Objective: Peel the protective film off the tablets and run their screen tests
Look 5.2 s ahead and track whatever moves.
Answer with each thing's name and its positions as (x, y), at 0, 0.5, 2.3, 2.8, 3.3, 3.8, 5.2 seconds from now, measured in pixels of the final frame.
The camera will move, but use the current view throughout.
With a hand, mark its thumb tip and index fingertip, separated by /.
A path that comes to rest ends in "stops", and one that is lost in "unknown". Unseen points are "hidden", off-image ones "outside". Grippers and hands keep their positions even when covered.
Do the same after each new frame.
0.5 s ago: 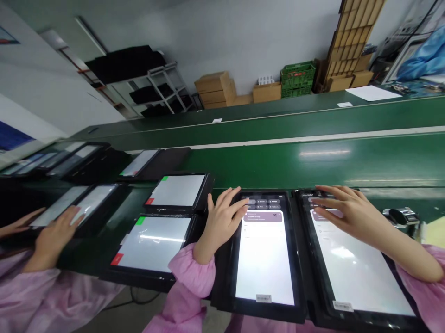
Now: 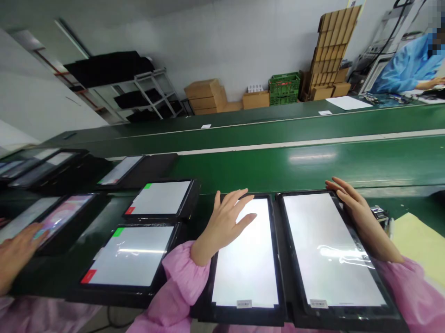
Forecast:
black tablet: (245, 256) (245, 256) hidden outside hidden hidden hidden
black tablet: (329, 252) (329, 252) hidden outside hidden hidden hidden
left hand: (253, 213)/(253, 199) (256, 226)/(254, 207) (234, 248)/(239, 206) unknown
right hand: (331, 188)/(326, 178) (337, 207)/(335, 180) unknown

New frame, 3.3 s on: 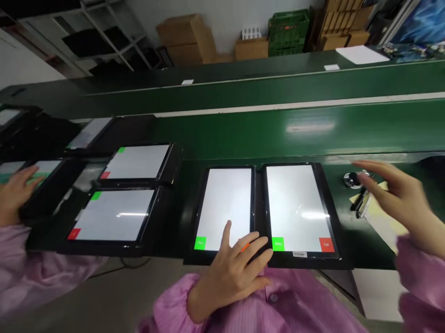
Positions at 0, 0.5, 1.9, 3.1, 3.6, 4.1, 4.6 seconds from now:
clear protective film: (298, 209) (298, 209) (298, 209) (279, 225) (288, 199) (293, 174) (290, 162)
left hand: (276, 278)/(268, 253) (248, 251)/(244, 252) (283, 251)/(268, 264) (234, 215)/(252, 225) (261, 166)/(272, 168) (252, 193)/(258, 188) (286, 269)/(266, 250)
right hand: (349, 170)/(347, 163) (307, 161)/(306, 166) (307, 159)/(307, 165) unknown

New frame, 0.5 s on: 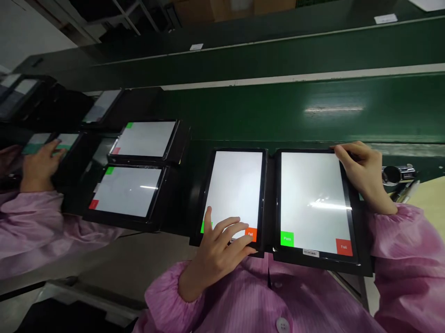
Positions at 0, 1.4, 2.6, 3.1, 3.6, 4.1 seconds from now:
clear protective film: (314, 203) (314, 203) (293, 225) (307, 194) (313, 163) (312, 148)
left hand: (254, 242)/(249, 241) (292, 245)/(274, 257) (240, 206)/(261, 220) (277, 150)/(290, 153) (264, 183)/(271, 177) (294, 264)/(273, 241)

